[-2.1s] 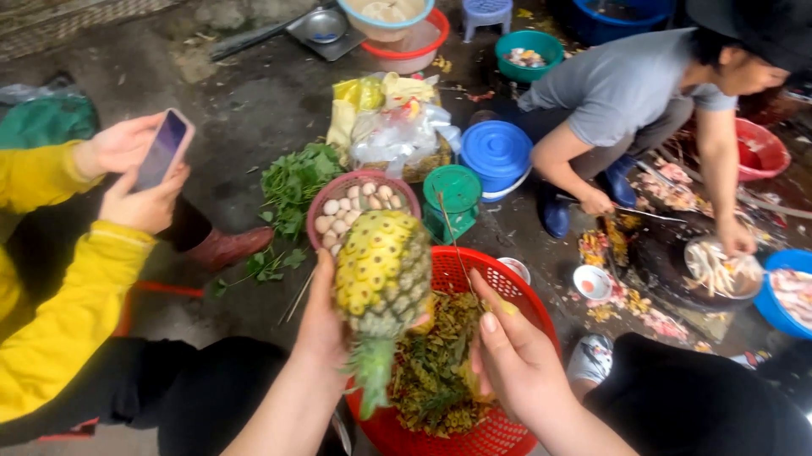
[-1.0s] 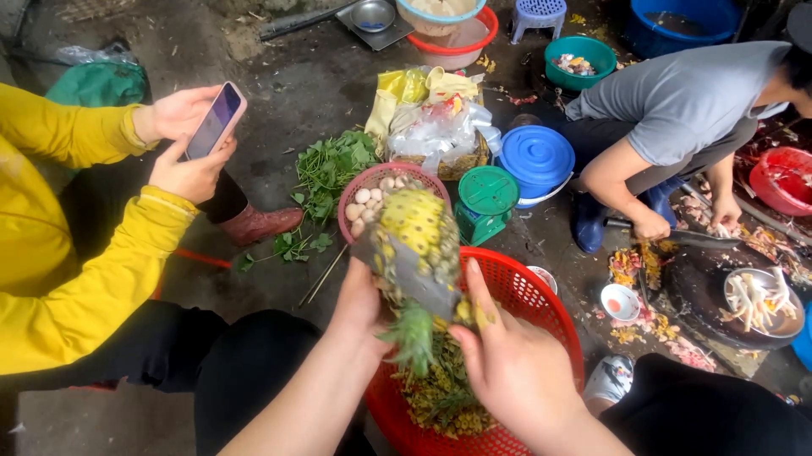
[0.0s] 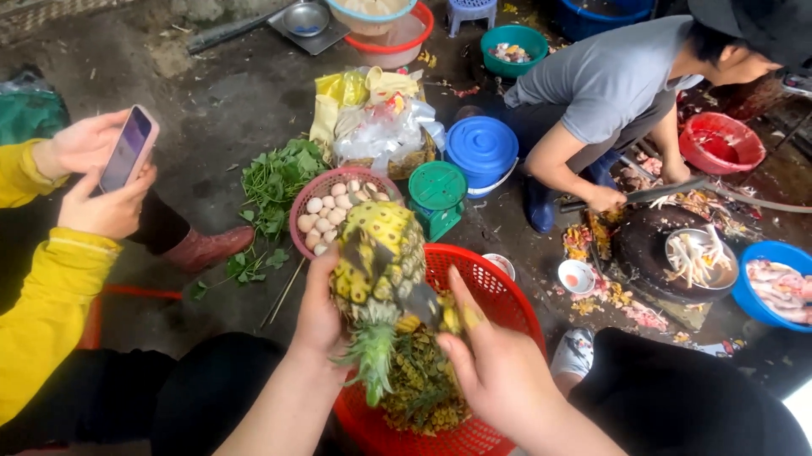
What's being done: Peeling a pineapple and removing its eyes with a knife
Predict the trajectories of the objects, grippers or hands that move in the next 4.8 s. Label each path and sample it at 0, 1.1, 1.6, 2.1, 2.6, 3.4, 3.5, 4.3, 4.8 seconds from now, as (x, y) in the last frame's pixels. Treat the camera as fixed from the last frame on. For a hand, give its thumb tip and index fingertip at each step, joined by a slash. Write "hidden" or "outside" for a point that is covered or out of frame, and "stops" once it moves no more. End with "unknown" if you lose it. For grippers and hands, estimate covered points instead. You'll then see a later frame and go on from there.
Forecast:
pineapple with leafy crown: (379, 263) (371, 273) (368, 270) (362, 275) (373, 290) (386, 307) (371, 291) (360, 270) (373, 268)
knife with wooden handle: (421, 301) (437, 284) (408, 297) (414, 292) (418, 242) (442, 234) (430, 261) (410, 338) (412, 311)
left hand: (339, 247)/(384, 232) (322, 252)/(371, 233) (322, 253)/(384, 241) (309, 255)/(355, 233) (324, 263)/(375, 248) (340, 276)/(397, 267) (325, 263)/(374, 241) (309, 254)/(364, 234) (326, 253)/(369, 236)
right hand: (445, 339)/(457, 270) (464, 331)/(465, 270) (430, 338)/(440, 269) (438, 339)/(447, 272) (440, 292)/(438, 239) (474, 290)/(460, 245) (466, 322)/(453, 266) (440, 381)/(447, 309) (432, 349)/(444, 279)

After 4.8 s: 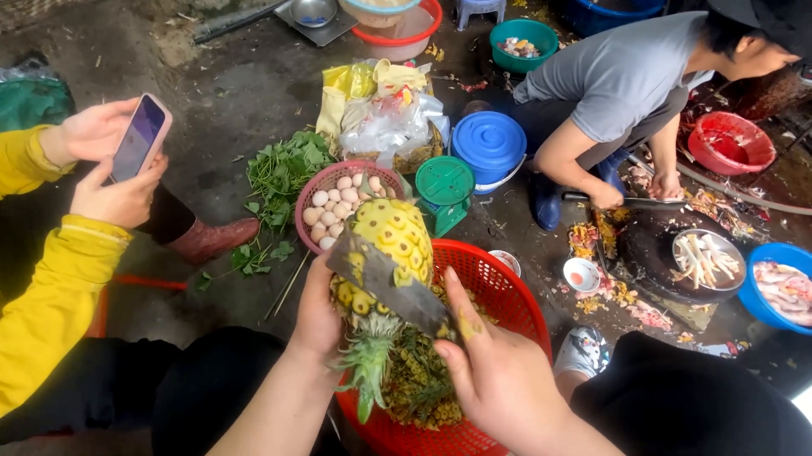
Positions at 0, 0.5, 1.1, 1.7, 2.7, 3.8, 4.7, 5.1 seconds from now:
pineapple with leafy crown: (383, 263) (376, 270) (377, 284) (388, 285) (399, 305) (354, 255) (365, 254) (366, 252)
knife with wooden handle: (421, 308) (427, 306) (431, 292) (439, 298) (449, 248) (408, 298) (416, 285) (409, 306)
left hand: (337, 248)/(379, 231) (332, 250)/(376, 236) (335, 259)/(392, 245) (354, 261)/(391, 242) (364, 295)/(389, 247) (311, 234)/(371, 217) (316, 238)/(380, 222) (312, 243)/(370, 224)
right hand: (441, 346)/(454, 276) (450, 350)/(465, 279) (449, 340)/(460, 269) (463, 345)/(473, 271) (470, 287)/(475, 237) (425, 340)/(440, 270) (450, 340)/(457, 271) (441, 354)/(447, 280)

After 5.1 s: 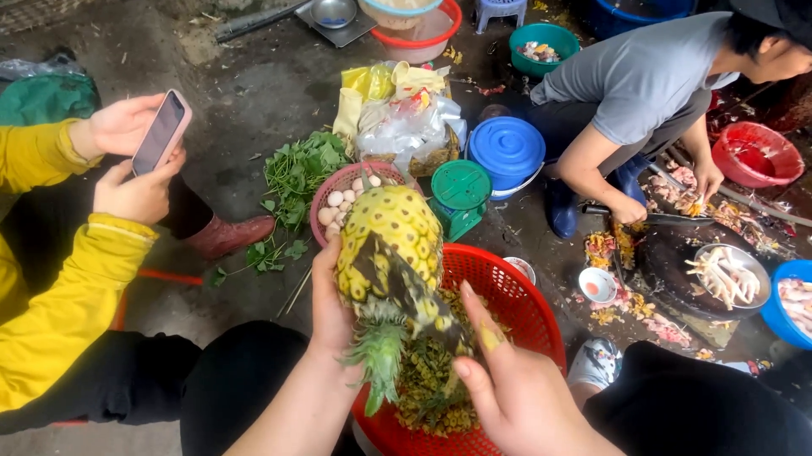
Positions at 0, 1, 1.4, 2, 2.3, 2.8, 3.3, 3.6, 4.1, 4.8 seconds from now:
pineapple with leafy crown: (390, 256) (388, 265) (384, 259) (396, 264) (399, 268) (408, 277) (419, 284) (436, 306) (504, 312) (431, 285)
knife with wooden handle: (429, 312) (444, 287) (433, 318) (426, 273) (438, 243) (446, 248) (484, 285) (500, 290) (544, 213) (464, 322)
left hand: (337, 244)/(393, 227) (334, 238)/(389, 225) (330, 230)/(397, 218) (347, 233)/(401, 220) (351, 241)/(407, 223) (366, 243)/(418, 227) (377, 252)/(418, 232) (429, 293)/(434, 246) (449, 263)/(460, 260) (394, 269)/(436, 255)
right hand: (460, 363)/(468, 287) (470, 342)/(479, 273) (470, 373)/(480, 296) (449, 322)/(465, 249) (458, 289)/(471, 224) (469, 304)/(477, 241) (500, 300)/(477, 312) (524, 285)/(480, 308) (570, 285)/(480, 271) (496, 381)/(509, 297)

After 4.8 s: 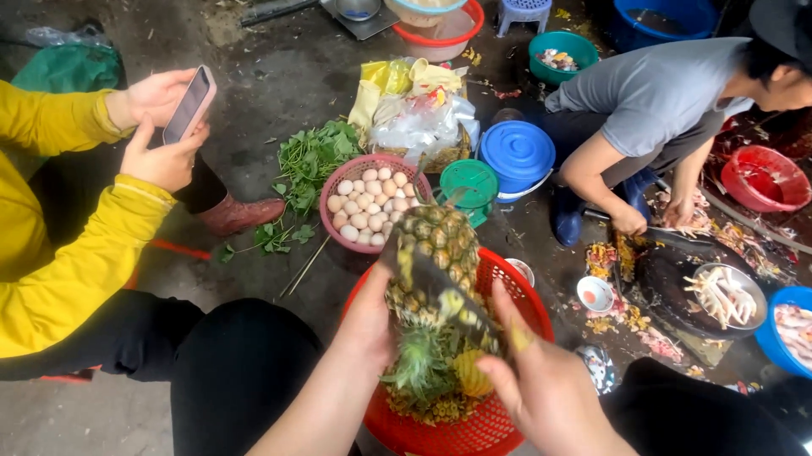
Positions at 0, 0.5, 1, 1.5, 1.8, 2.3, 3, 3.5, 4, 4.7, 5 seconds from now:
pineapple with leafy crown: (431, 270) (423, 263) (417, 261) (409, 254) (389, 255) (434, 295) (389, 249) (408, 258) (393, 251) (399, 259) (392, 260)
knife with wooden handle: (459, 308) (431, 315) (450, 308) (447, 294) (446, 296) (470, 239) (419, 322) (431, 315) (431, 315) (454, 296) (457, 291)
left hand: (398, 250)/(439, 244) (381, 240)/(425, 233) (389, 236)/(426, 234) (381, 246)/(405, 219) (354, 249)/(375, 232) (401, 289)/(432, 237) (329, 229)/(380, 213) (367, 242)/(404, 236) (350, 241)/(391, 227) (361, 251)/(404, 238) (354, 252)/(400, 229)
right hand: (485, 364)/(504, 288) (457, 355)/(477, 282) (470, 352)/(500, 282) (456, 327)/(485, 260) (464, 336)/(490, 269) (494, 287)/(506, 234) (465, 372)/(461, 310) (454, 353)/(465, 284) (463, 355)/(470, 285) (478, 340)/(491, 271) (483, 337)/(497, 269)

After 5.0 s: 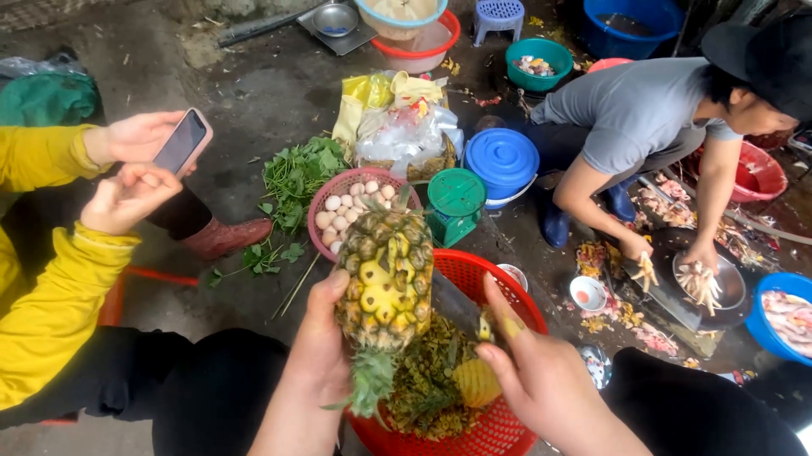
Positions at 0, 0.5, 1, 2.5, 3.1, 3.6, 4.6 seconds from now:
pineapple with leafy crown: (386, 279) (404, 303) (384, 282) (439, 295) (428, 289) (383, 262) (383, 259)
knife with wooden handle: (454, 304) (444, 270) (446, 297) (491, 269) (491, 213) (431, 340) (411, 309)
left hand: (347, 274)/(393, 246) (357, 304)/(409, 244) (328, 266)/(400, 247) (394, 280)/(395, 236) (380, 262)/(443, 264) (337, 257)/(382, 244) (340, 258)/(382, 252)
right hand: (484, 350)/(493, 279) (473, 325)/(474, 258) (478, 353)/(474, 290) (486, 290)/(465, 294) (479, 304)/(534, 232) (460, 384)/(464, 309) (425, 345)/(448, 274)

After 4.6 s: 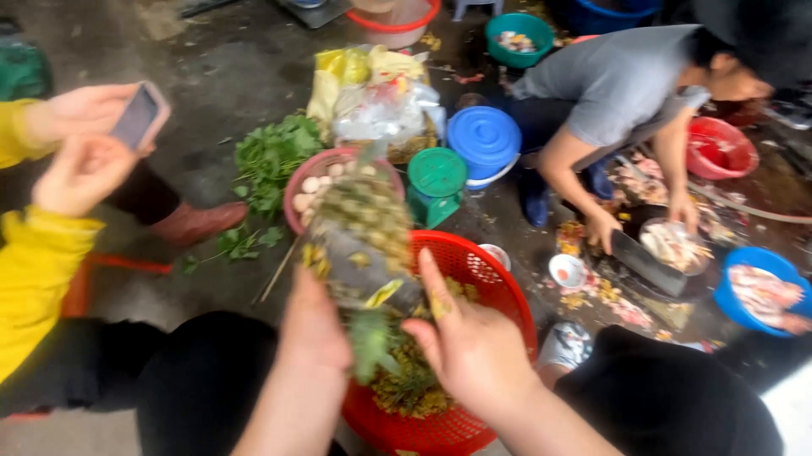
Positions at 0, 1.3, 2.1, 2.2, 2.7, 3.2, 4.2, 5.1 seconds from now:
pineapple with leafy crown: (362, 241) (375, 247) (368, 253) (366, 248) (382, 266) (360, 259) (349, 252) (358, 257)
knife with wooden handle: (391, 291) (397, 264) (428, 274) (420, 254) (419, 245) (413, 274) (400, 316) (410, 317)
left hand: (316, 241)/(361, 234) (341, 246)/(384, 240) (324, 247)/(376, 226) (324, 248)/(377, 226) (326, 263)/(386, 237) (297, 253)/(362, 239) (301, 247)/(364, 224) (309, 255)/(360, 231)
right hand: (406, 327)/(429, 255) (423, 310)/(447, 233) (441, 314)/(458, 245) (427, 291)/(441, 223) (459, 310)/(468, 237) (456, 332)/(459, 258) (429, 358)/(440, 280) (436, 358)/(451, 278)

